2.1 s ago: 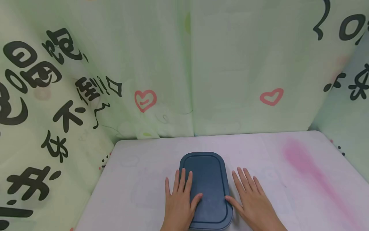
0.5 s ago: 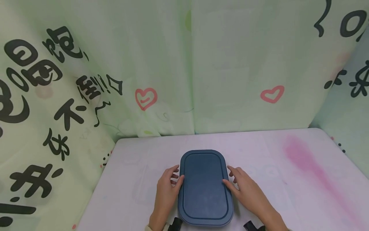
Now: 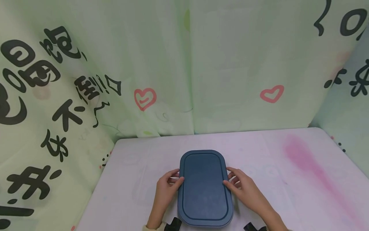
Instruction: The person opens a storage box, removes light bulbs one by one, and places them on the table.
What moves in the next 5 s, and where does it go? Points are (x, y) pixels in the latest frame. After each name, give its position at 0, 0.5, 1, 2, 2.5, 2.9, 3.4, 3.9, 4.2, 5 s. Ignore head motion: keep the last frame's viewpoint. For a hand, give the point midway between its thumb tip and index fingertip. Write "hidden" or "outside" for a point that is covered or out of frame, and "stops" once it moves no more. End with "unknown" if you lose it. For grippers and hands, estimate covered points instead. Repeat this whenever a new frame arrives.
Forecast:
dark blue box lid: (205, 187) (205, 188) (205, 188) (204, 185) (197, 185) (190, 186) (181, 187) (171, 189) (167, 189) (154, 190)
left hand: (187, 171) (187, 172) (186, 172) (184, 169) (179, 170) (172, 171) (165, 173) (157, 174) (153, 174) (142, 176)
right hand: (228, 172) (229, 172) (229, 171) (229, 170) (223, 171) (217, 172) (208, 172) (199, 174) (194, 175) (181, 177)

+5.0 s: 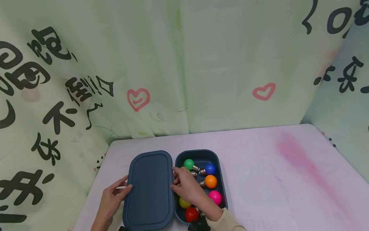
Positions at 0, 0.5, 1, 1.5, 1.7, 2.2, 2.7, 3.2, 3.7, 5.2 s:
dark blue box lid: (149, 190) (144, 191) (143, 193) stops
left hand: (137, 177) (133, 181) (132, 184) (132, 187) (132, 187) (132, 187) (129, 189) (134, 185) (144, 182) (179, 175)
right hand: (176, 176) (170, 178) (167, 179) (165, 181) (166, 181) (166, 183) (163, 185) (160, 182) (169, 178) (196, 166)

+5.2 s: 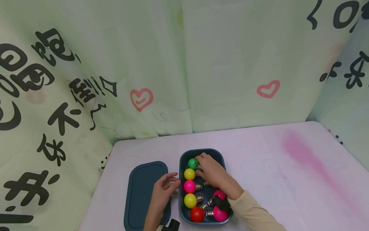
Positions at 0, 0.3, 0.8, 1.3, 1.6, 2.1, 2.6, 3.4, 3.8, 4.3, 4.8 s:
green light bulb: (193, 164) (193, 164) (193, 164) (192, 163) (194, 162) (198, 160) (203, 158) (218, 153) (224, 152) (230, 152) (232, 154)
right hand: (200, 165) (201, 164) (200, 163) (200, 162) (201, 161) (203, 160) (210, 157) (225, 152) (231, 151) (235, 151) (238, 153)

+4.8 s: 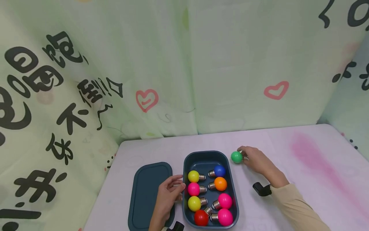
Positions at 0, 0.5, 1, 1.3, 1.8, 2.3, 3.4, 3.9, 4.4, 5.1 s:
yellow light bulb: (195, 176) (195, 176) (195, 176) (195, 176) (195, 176) (195, 176) (193, 176) (193, 176) (194, 176) (201, 169)
right hand: (244, 156) (244, 155) (244, 154) (240, 151) (226, 153) (212, 158) (198, 171) (197, 173) (197, 173) (204, 168)

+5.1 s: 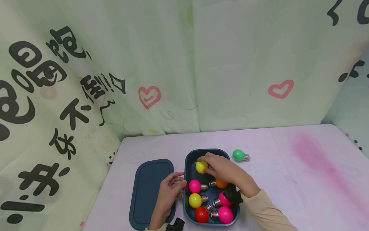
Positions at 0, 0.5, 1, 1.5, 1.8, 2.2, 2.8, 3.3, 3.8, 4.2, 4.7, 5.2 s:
yellow light bulb: (202, 167) (212, 162) (220, 160) (232, 159) (238, 161) (241, 163) (241, 167) (240, 167) (243, 172) stops
right hand: (205, 166) (215, 162) (223, 161) (235, 160) (240, 162) (242, 164) (242, 166) (242, 165) (237, 163) (229, 163) (215, 169) (205, 174)

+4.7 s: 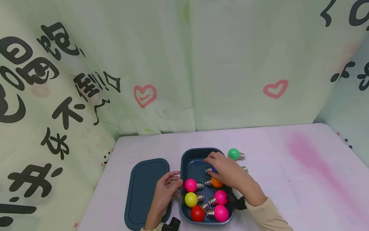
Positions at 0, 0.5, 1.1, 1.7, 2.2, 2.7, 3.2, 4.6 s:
pink light bulb: (192, 185) (192, 185) (192, 185) (190, 184) (194, 180) (207, 173) (218, 167) (241, 175)
right hand: (211, 168) (201, 173) (193, 182) (192, 183) (197, 178) (210, 174) (221, 169) (242, 177)

